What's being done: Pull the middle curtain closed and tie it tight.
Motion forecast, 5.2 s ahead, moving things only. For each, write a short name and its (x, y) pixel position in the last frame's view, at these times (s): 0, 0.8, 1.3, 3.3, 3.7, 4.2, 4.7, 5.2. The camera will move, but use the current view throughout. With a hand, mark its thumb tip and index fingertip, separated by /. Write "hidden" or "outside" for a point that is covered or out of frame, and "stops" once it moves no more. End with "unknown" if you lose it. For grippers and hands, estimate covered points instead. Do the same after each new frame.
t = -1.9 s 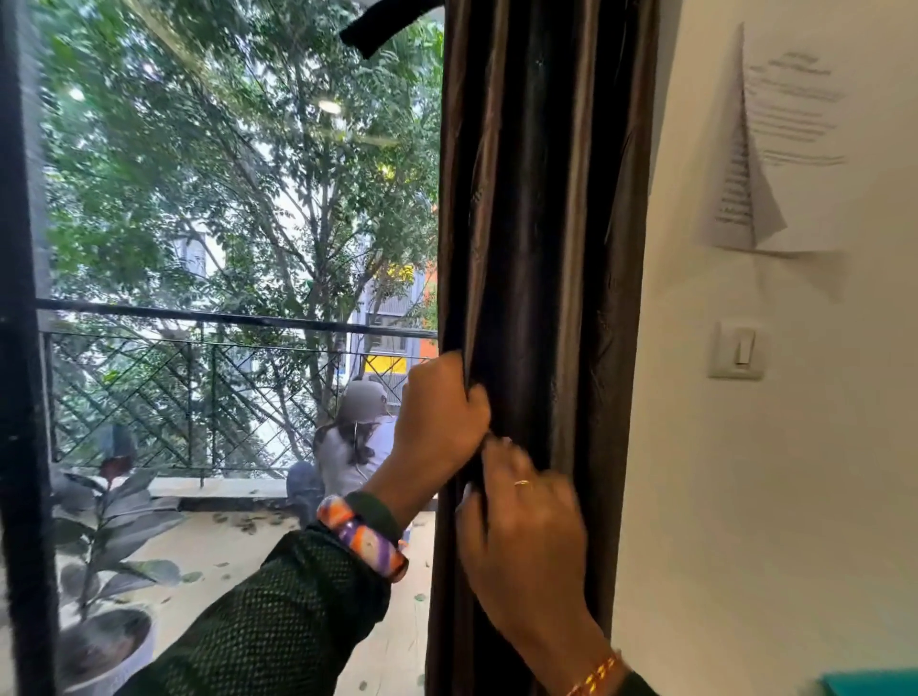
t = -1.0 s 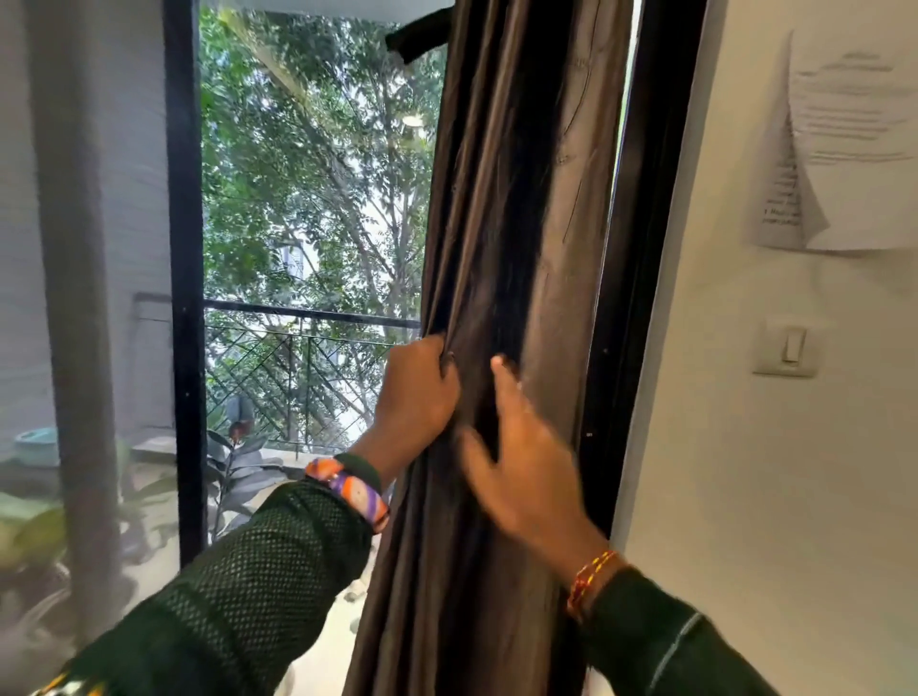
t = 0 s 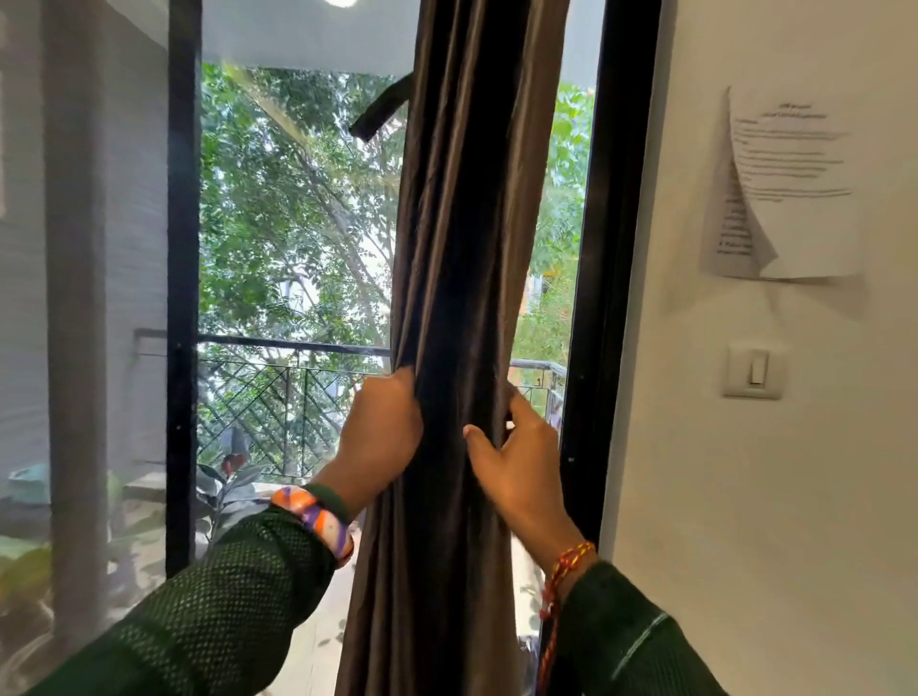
dark brown curtain: (456, 373) (464, 384) (498, 307) (490, 139) (504, 149) (478, 141) (494, 149) (476, 138)
dark fabric tie strap: (380, 108) (380, 108) (380, 108) hidden hidden (539, 110) (496, 53) (470, 31)
left hand: (404, 384)/(409, 383) (436, 390)/(404, 318) (527, 397)/(511, 347) (487, 79)/(497, 110) (496, 96)/(511, 127) (471, 122)/(444, 111) (493, 101)/(488, 74) (481, 66)/(478, 61)
right hand: (467, 423)/(481, 381) (430, 525)/(419, 477) (515, 165)/(521, 160) (527, 122)/(516, 129) unknown

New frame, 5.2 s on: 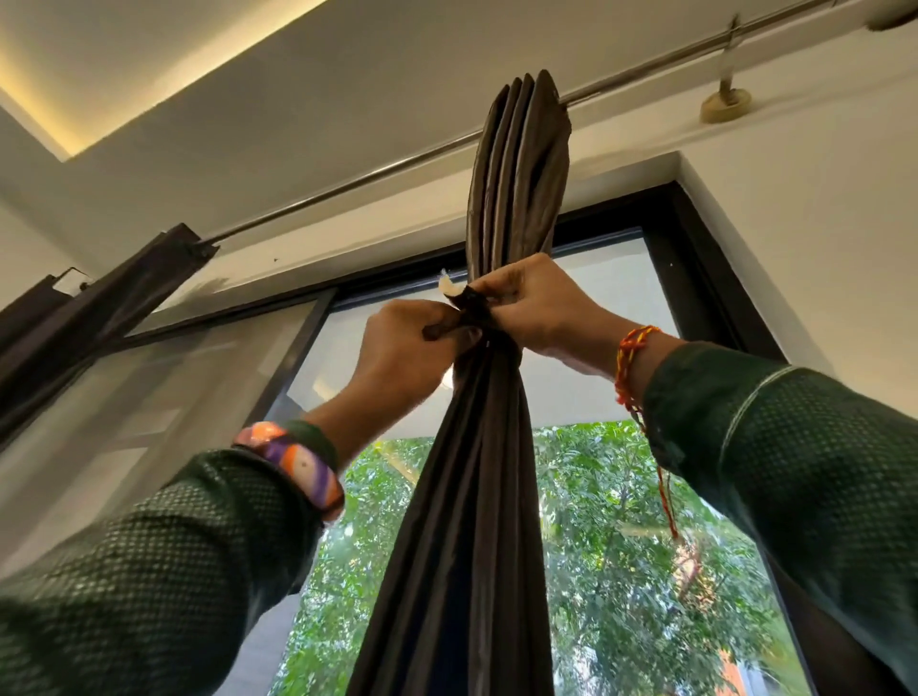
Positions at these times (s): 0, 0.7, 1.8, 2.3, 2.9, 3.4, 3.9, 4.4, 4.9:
dark brown curtain: (485, 423) (481, 413) (452, 419) (476, 421) (504, 398) (511, 408) (527, 397) (521, 415) (513, 435)
dark fabric tie strap: (466, 309) (502, 291) (461, 333) (488, 338) (482, 314) (485, 333) (518, 336) (520, 361) (506, 341)
left hand: (469, 328)/(468, 326) (493, 307)/(484, 310) (474, 325)/(469, 331) (477, 330)/(485, 332) (453, 297)/(447, 296) (454, 321)/(472, 326) (475, 323)/(476, 321) (492, 351)/(448, 347) (504, 369)/(437, 347)
right hand: (457, 308)/(448, 299) (495, 305)/(485, 306) (466, 338)/(470, 359) (493, 342)/(503, 374) (502, 297)/(497, 293) (493, 355)/(524, 322) (560, 310)/(554, 309) (543, 366)/(553, 359) (531, 374)/(552, 385)

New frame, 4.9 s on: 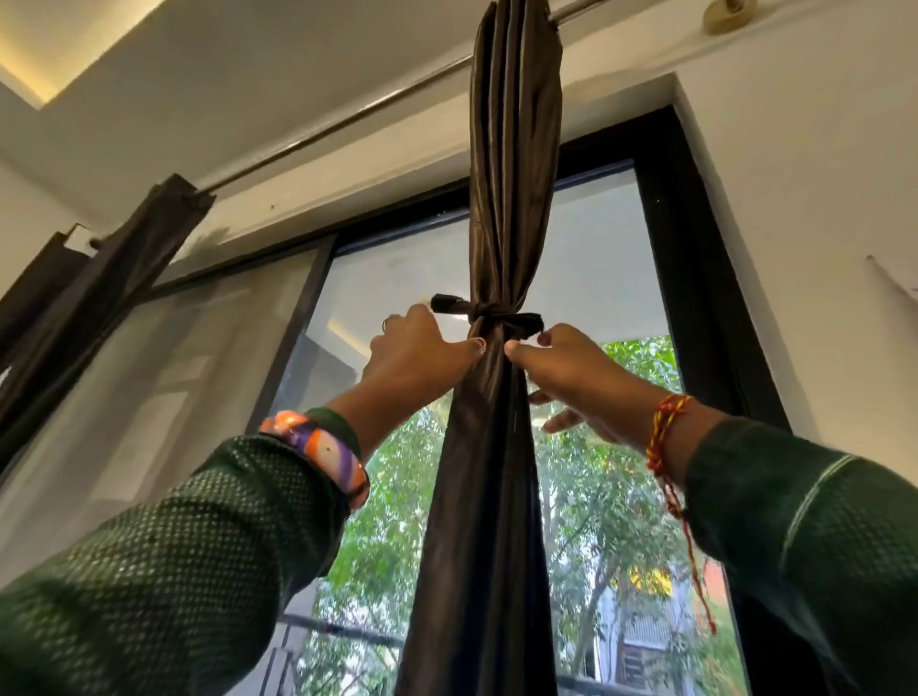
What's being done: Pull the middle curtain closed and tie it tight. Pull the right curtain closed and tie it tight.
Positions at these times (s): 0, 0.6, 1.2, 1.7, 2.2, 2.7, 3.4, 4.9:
dark brown curtain: (492, 387) (479, 479) stops
left hand: (483, 336)/(430, 315) (430, 437)/(418, 444) outside unknown
right hand: (504, 340)/(525, 344) (445, 375)/(451, 377) outside unknown

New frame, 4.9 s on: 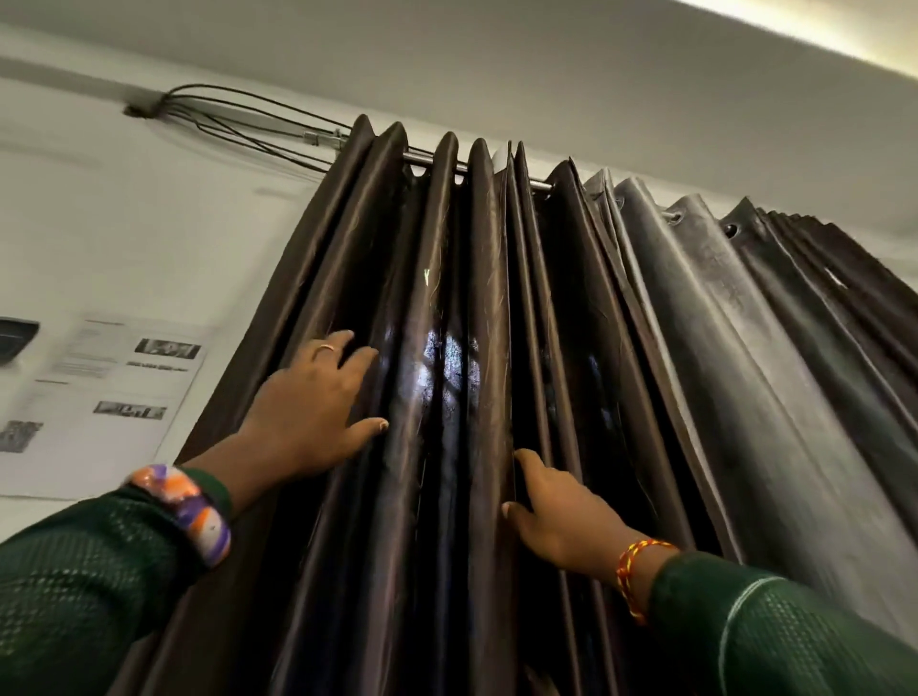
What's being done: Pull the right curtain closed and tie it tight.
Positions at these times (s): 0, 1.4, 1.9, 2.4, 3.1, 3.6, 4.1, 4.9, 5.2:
dark brown curtain: (359, 431) (468, 419) (468, 419) (468, 419) (440, 392) (380, 422) (388, 417) (264, 377) (176, 346)
dark brown curtain: (588, 416) (665, 440) (839, 427) (827, 457) (677, 415) (607, 374) stops
left hand: (391, 413)/(374, 334) (613, 430)/(600, 398) (742, 410)/(744, 348) (768, 444)/(778, 422) (545, 374)/(544, 357) (333, 382)/(249, 324) (356, 426)/(338, 404) (226, 370)/(226, 369) (110, 342)/(89, 343)
right hand: (500, 501)/(512, 460) (730, 472)/(713, 435) (909, 442)/(872, 402) (884, 467)/(831, 423) (626, 441)/(622, 440) (460, 383)/(497, 358) (415, 388)/(456, 381) (262, 323)/(264, 308) (157, 301)/(161, 293)

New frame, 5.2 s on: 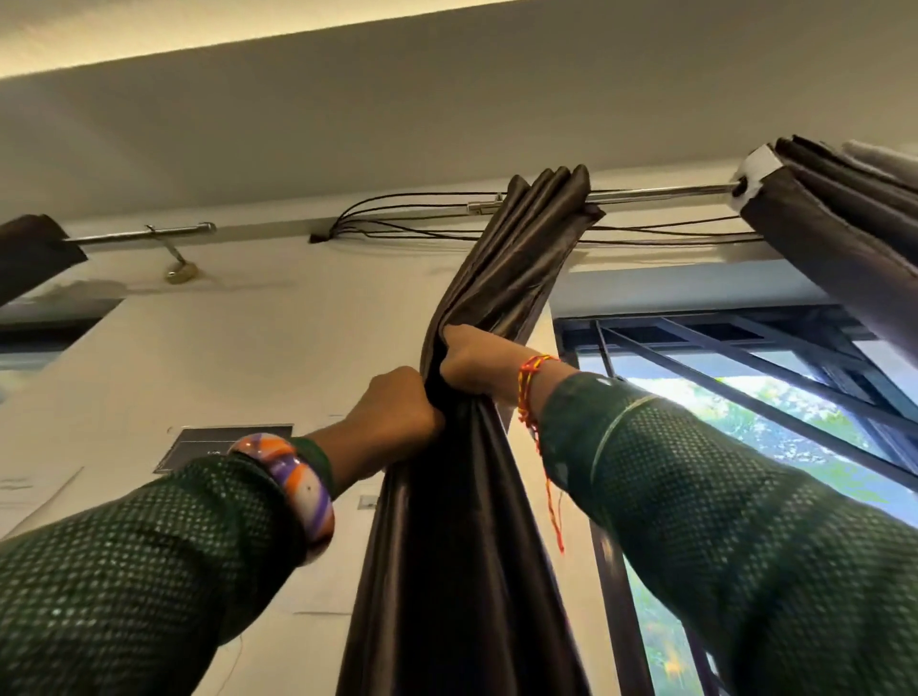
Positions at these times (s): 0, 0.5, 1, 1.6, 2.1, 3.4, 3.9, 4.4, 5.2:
dark brown curtain: (466, 416) (563, 471) outside hidden hidden hidden hidden hidden hidden
left hand: (429, 416)/(423, 418) (556, 452)/(545, 458) outside/(746, 566) unknown
right hand: (455, 365)/(444, 360) (548, 393)/(536, 388) (867, 661)/(808, 554) unknown

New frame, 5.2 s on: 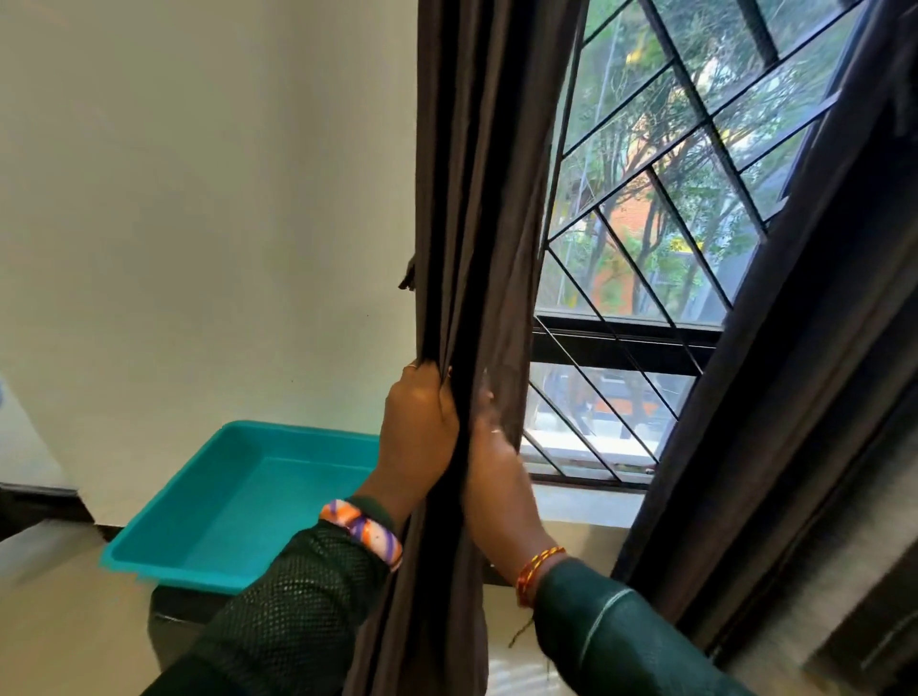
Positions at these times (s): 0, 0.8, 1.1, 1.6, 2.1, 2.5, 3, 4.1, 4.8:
dark brown curtain: (470, 330) (457, 341) (454, 348) (461, 319) (502, 283) (525, 242) (523, 216) (581, 145) (603, 164)
dark fabric tie strap: (409, 274) (409, 274) (409, 274) (409, 274) (409, 274) (409, 274) (430, 242) (484, 228) (789, 109)
left hand: (437, 379)/(438, 392) (444, 378)/(440, 382) (440, 380)/(439, 379) (456, 362)/(459, 333) (515, 396)/(500, 341) (484, 202)/(455, 153) (538, 70)/(514, 174) (559, 147)/(583, 132) (597, 151)/(517, 121)
right hand: (473, 440)/(480, 366) (409, 527)/(423, 453) (452, 591)/(443, 499) (430, 328)/(468, 289) (513, 311)/(510, 297) (533, 316)/(527, 301) (520, 323)/(522, 286) (599, 172)/(612, 179) (706, 122)/(693, 141)

